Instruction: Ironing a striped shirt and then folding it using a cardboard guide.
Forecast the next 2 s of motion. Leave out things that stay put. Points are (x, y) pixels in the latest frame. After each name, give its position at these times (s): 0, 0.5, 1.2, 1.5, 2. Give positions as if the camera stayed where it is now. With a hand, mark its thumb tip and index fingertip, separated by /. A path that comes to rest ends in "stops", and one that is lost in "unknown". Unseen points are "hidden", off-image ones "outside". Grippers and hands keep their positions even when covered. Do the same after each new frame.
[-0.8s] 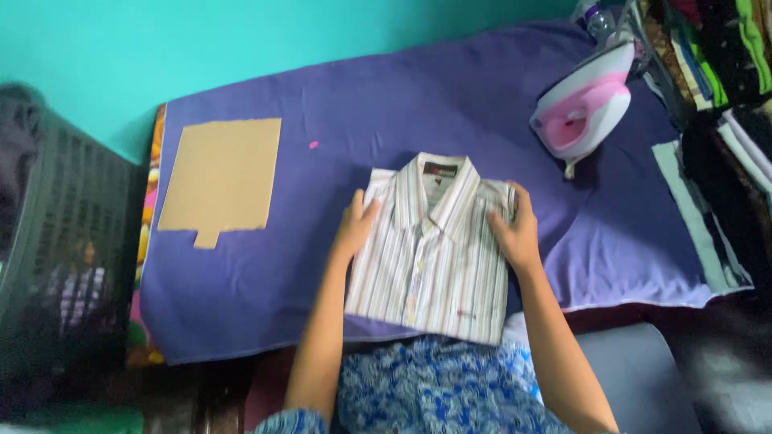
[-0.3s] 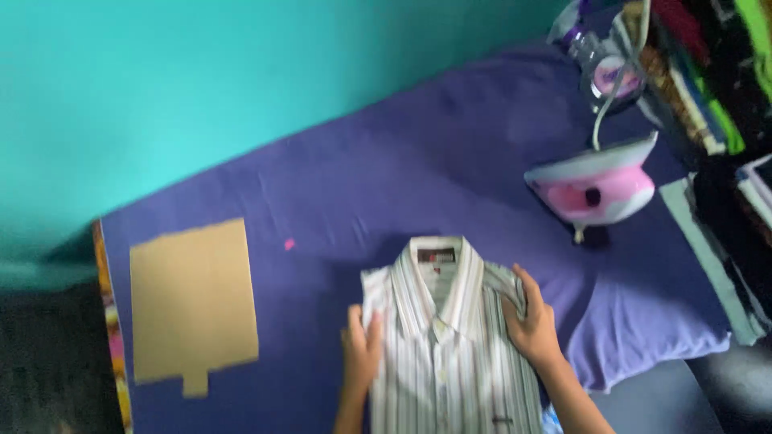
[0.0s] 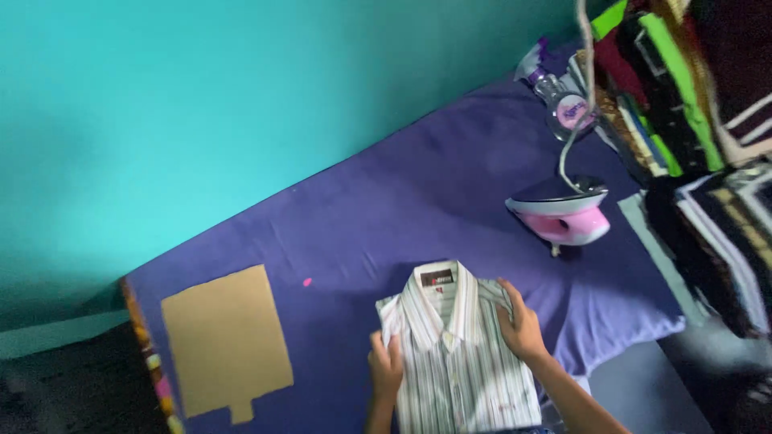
folded white striped shirt: (456, 356) (454, 347) outside outside outside
left hand: (394, 337)/(388, 333) (394, 330)/(394, 322) (754, 236)/(754, 222) (737, 187)/(717, 169) (727, 184)/(711, 178)
right hand: (501, 309)/(504, 280) (519, 338)/(537, 305) outside outside outside

